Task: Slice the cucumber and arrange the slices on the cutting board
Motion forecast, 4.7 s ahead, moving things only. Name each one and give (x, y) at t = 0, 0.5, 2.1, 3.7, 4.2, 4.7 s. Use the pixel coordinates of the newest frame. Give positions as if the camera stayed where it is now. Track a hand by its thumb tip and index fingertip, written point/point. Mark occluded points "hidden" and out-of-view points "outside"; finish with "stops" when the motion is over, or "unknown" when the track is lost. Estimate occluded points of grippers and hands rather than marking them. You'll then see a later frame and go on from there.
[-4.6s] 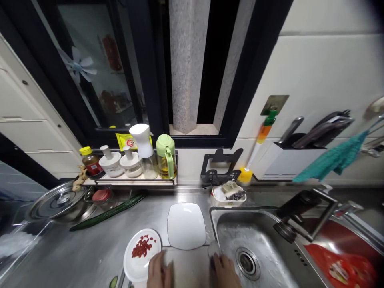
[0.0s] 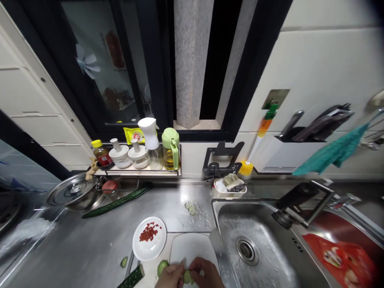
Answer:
thin cucumber slice: (187, 277) (191, 269) (191, 250) (191, 245) stops
left hand: (183, 258)/(183, 277) (192, 260)/(189, 263) (185, 237)/(188, 240) unknown
right hand: (193, 273)/(191, 275) (197, 272)/(195, 274) (198, 246)/(195, 250) unknown

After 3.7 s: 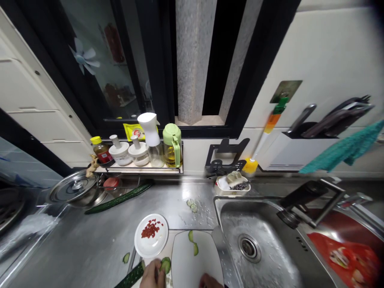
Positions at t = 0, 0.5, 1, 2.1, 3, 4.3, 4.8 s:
thin cucumber slice: hidden hidden (187, 273) (191, 245) stops

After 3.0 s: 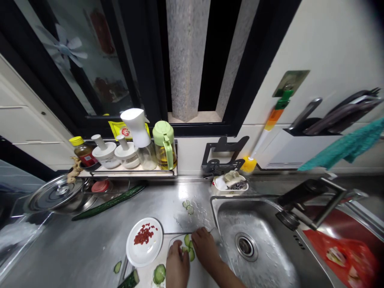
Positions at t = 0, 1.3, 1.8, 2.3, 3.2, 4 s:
thin cucumber slice: hidden (160, 272) (161, 271) (168, 276) (194, 280) (205, 270)

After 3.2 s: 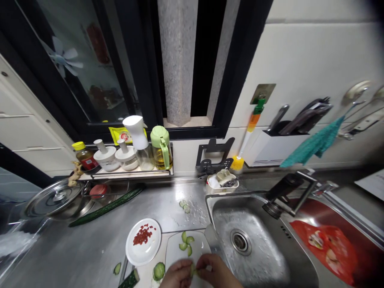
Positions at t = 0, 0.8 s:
thin cucumber slice: (192, 270) (202, 263)
right hand: (200, 272)/(197, 272) (212, 255)/(208, 256)

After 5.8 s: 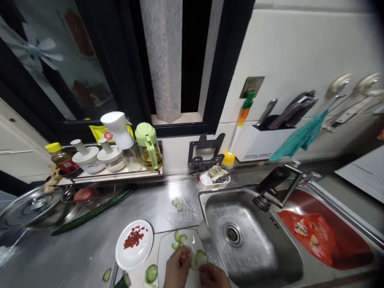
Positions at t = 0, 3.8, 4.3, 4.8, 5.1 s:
thin cucumber slice: hidden (153, 271) (152, 271) (163, 284) (160, 284)
left hand: (191, 257)/(190, 254) (145, 266)/(150, 267) (142, 269)/(148, 263) (160, 271)/(158, 283) (155, 271)/(153, 281)

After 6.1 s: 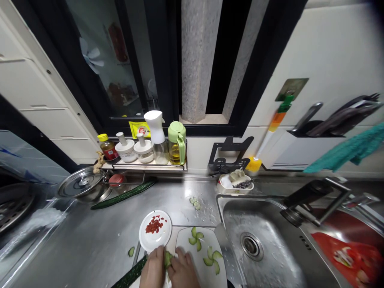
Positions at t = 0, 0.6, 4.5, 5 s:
thin cucumber slice: (168, 259) (173, 264) (198, 280) (198, 280)
left hand: (159, 257)/(165, 254) (169, 254)/(168, 262) (162, 263)/(164, 263) (162, 263)/(163, 264)
right hand: (169, 271)/(166, 268) (181, 269)/(174, 254) unknown

